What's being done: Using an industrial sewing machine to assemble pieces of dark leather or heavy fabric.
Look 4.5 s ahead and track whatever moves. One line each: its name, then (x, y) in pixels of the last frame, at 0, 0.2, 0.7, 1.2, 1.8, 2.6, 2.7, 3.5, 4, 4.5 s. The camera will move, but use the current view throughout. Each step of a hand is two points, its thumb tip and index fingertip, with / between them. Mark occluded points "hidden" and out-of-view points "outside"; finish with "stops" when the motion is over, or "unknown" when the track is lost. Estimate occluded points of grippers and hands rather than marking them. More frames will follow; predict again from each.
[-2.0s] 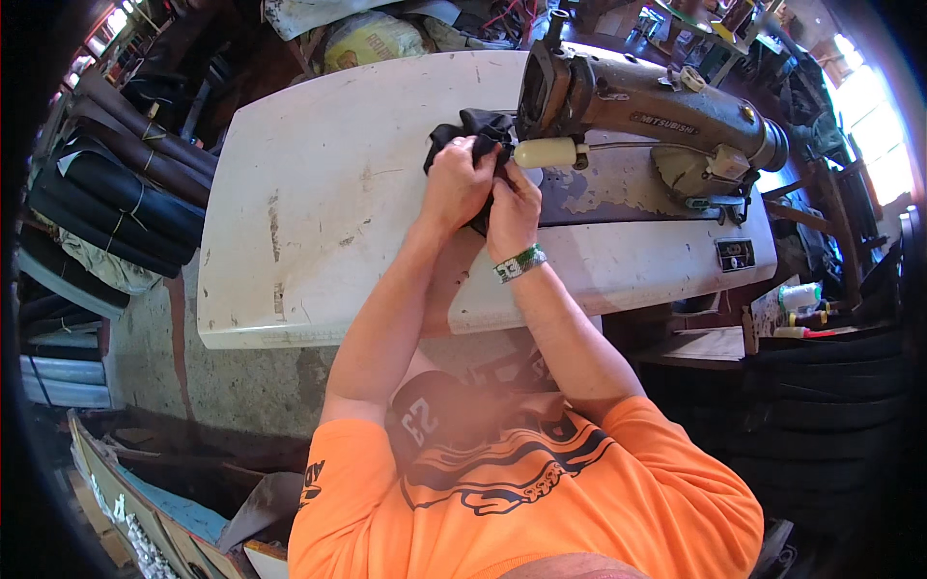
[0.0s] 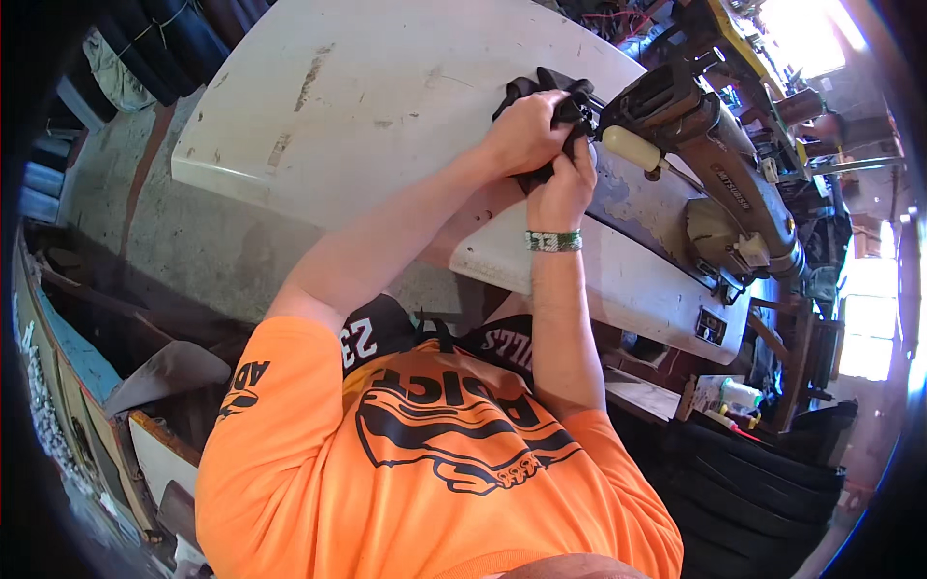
black fabric piece: (553, 119) (559, 117) (526, 127) (397, 132) (522, 170) (511, 156) (510, 157) (512, 162) stops
left hand: (572, 122)/(568, 112) (572, 122)/(571, 112) (529, 121)/(520, 114) (352, 63)/(353, 60) (561, 131)/(568, 126) (539, 127)/(534, 110) (546, 124)/(538, 112) (552, 134)/(560, 121) (552, 133)/(546, 123) (558, 132)/(558, 121)
right hand: (556, 147)/(570, 117) (552, 144)/(562, 118) (524, 153)/(531, 131) (439, 177)/(448, 165) (566, 192)/(578, 183) (556, 158)/(580, 132) (555, 158)/(579, 131) (556, 157)/(565, 133) (563, 154)/(567, 133) (567, 155)/(573, 130)

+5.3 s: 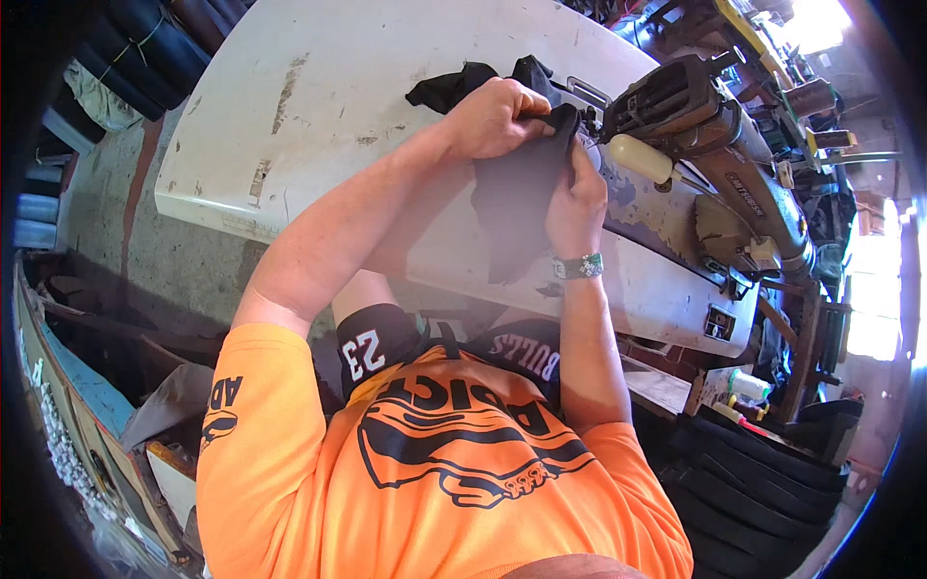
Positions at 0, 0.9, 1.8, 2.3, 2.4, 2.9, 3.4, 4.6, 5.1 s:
black fabric piece: (513, 166) (474, 176) (478, 188) (501, 209) (503, 212) (502, 211) (479, 193) (480, 153) (478, 150)
left hand: (544, 132)/(549, 117) (579, 133)/(564, 121) (577, 133)/(575, 127) (585, 127)/(583, 123) (586, 127)/(583, 123) (585, 128)/(585, 122) (566, 126)/(573, 125) (544, 111)/(563, 105) (539, 112)/(551, 108)
right hand: (565, 159)/(569, 128) (515, 222)/(524, 195) (517, 224)/(522, 202) (530, 222)/(535, 203) (534, 221)/(538, 203) (535, 221)/(536, 202) (523, 216)/(531, 201) (545, 138)/(550, 119) (563, 124)/(560, 117)

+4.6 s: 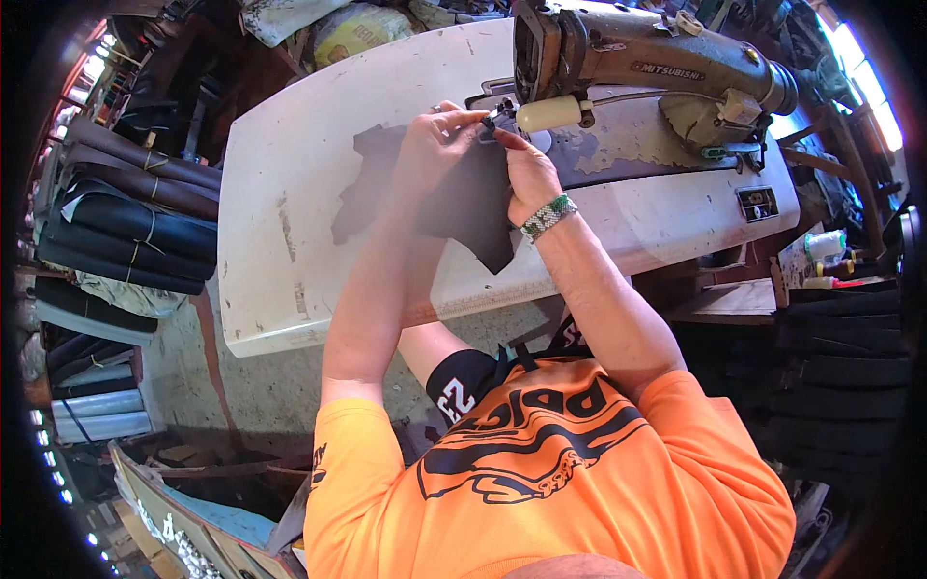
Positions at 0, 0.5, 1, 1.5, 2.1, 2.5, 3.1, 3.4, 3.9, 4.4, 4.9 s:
black fabric piece: (452, 191) (448, 190) (450, 184) (447, 183) (447, 180) (442, 193) (429, 211) (388, 217) (355, 216) (351, 207) (390, 178)
left hand: (475, 127)/(486, 112) (473, 131)/(480, 121) (485, 133)/(485, 123) (483, 132)/(483, 123) (481, 127)/(483, 122) (472, 136)/(474, 121) (417, 135)/(416, 149) (361, 132)/(355, 144) (420, 265)/(414, 251) (395, 236)/(385, 232) (419, 160)/(447, 159)
right hand: (494, 146)/(488, 129) (498, 126)/(492, 122) (500, 121)/(487, 120) (493, 126)/(483, 125) (504, 112)/(486, 120) (484, 137)/(480, 130) (484, 175)/(474, 166) (462, 194)/(469, 178) (449, 244)/(452, 234) (421, 246)/(438, 236) (465, 219)/(467, 200)

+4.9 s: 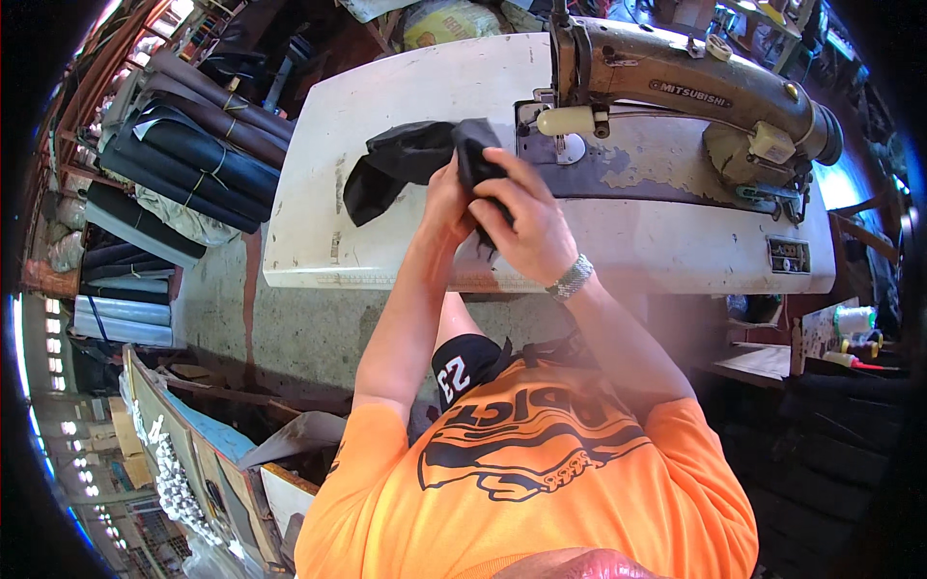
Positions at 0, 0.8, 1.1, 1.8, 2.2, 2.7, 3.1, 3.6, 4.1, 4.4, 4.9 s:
black fabric piece: (432, 159) (476, 122) (469, 122) (474, 119) (482, 116) (478, 118) (491, 109) (471, 110) stops
left hand: (464, 149)/(489, 153) (510, 129)/(521, 126) (515, 130)/(518, 124) (513, 126)/(525, 128) (521, 122)/(535, 129) (510, 123)/(523, 124) (525, 138)/(527, 131) (521, 120)/(535, 123) stops
right hand: (485, 205)/(489, 189) (534, 130)/(529, 132) (538, 112)/(537, 125) (533, 114)/(544, 120) (538, 115)/(540, 122) (533, 114)/(537, 124) (552, 120)/(554, 128) (543, 127)/(549, 124) (543, 127)/(549, 125) (541, 121)/(544, 124) (535, 115)/(546, 124)

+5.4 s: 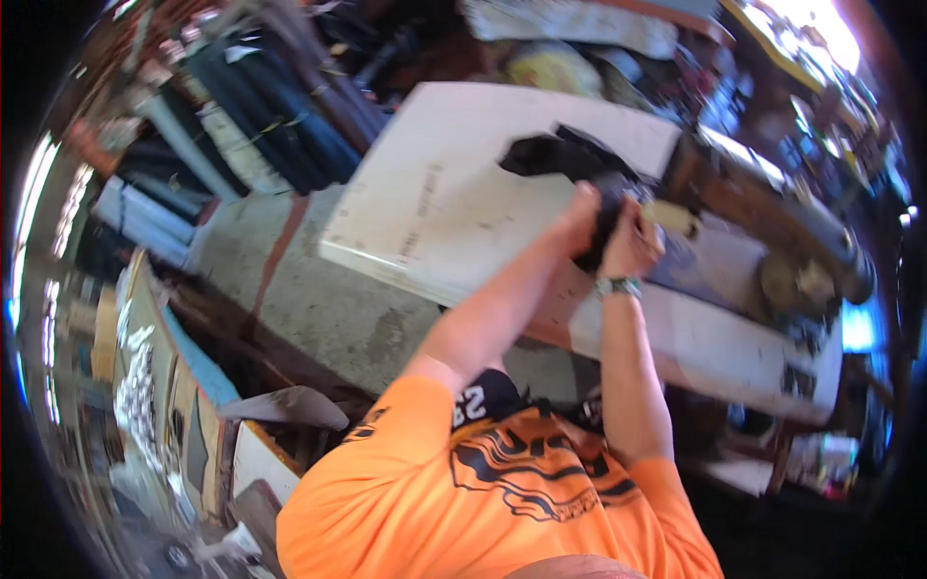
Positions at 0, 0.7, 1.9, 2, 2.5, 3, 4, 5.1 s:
black fabric piece: (582, 171) (580, 175) (582, 174) (586, 172) (584, 175) (555, 222) (538, 249) (643, 311)
left hand: (582, 179)/(615, 191) (611, 195)/(616, 200) (620, 187)/(619, 202) (621, 186)/(620, 201) (613, 198)/(618, 207) (485, 181)/(542, 186) (500, 282)/(515, 283) (601, 207)/(619, 206)
right hand: (615, 196)/(621, 198) (618, 211)/(623, 201) (628, 196)/(620, 199) (630, 197)/(620, 200) (624, 199)/(617, 201) (629, 244)/(620, 236) (487, 341)/(475, 337) (610, 315)/(621, 293)

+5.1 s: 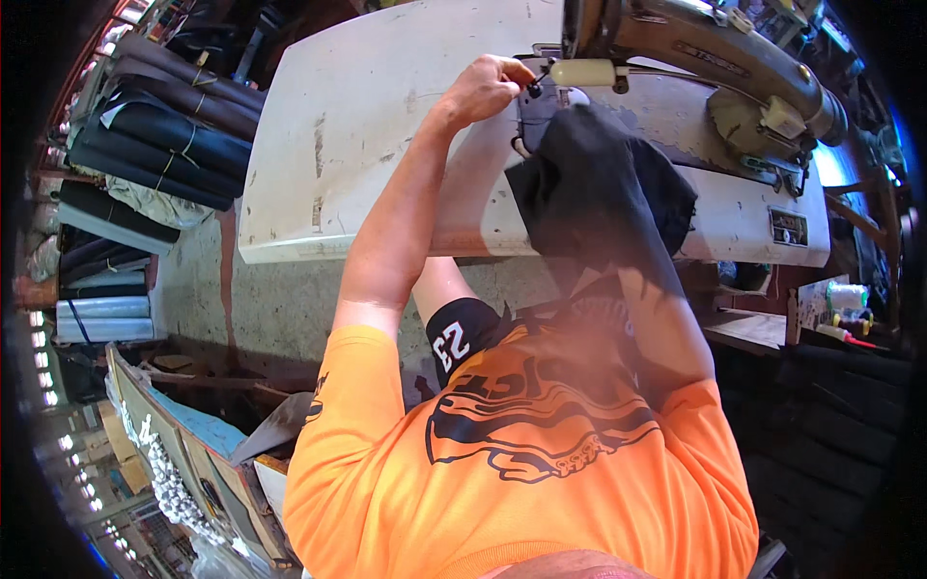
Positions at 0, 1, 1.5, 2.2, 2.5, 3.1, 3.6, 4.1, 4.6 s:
black fabric piece: (597, 188) (559, 165) (551, 160) (553, 168) (552, 168) (550, 159) (548, 148) stops
left hand: (514, 92)/(534, 85) (529, 87)/(540, 77) (526, 88)/(534, 78) (534, 91)/(538, 78) (534, 91)/(529, 87) (530, 90)/(535, 76) (527, 88)/(527, 77) stops
right hand: (561, 203)/(566, 176) (514, 156)/(520, 137) (527, 166)/(535, 149) (529, 158)/(539, 145) (523, 149)/(533, 137) (530, 147)/(540, 138) (510, 103)/(519, 97) (513, 117)/(520, 107) (512, 96)/(517, 93)

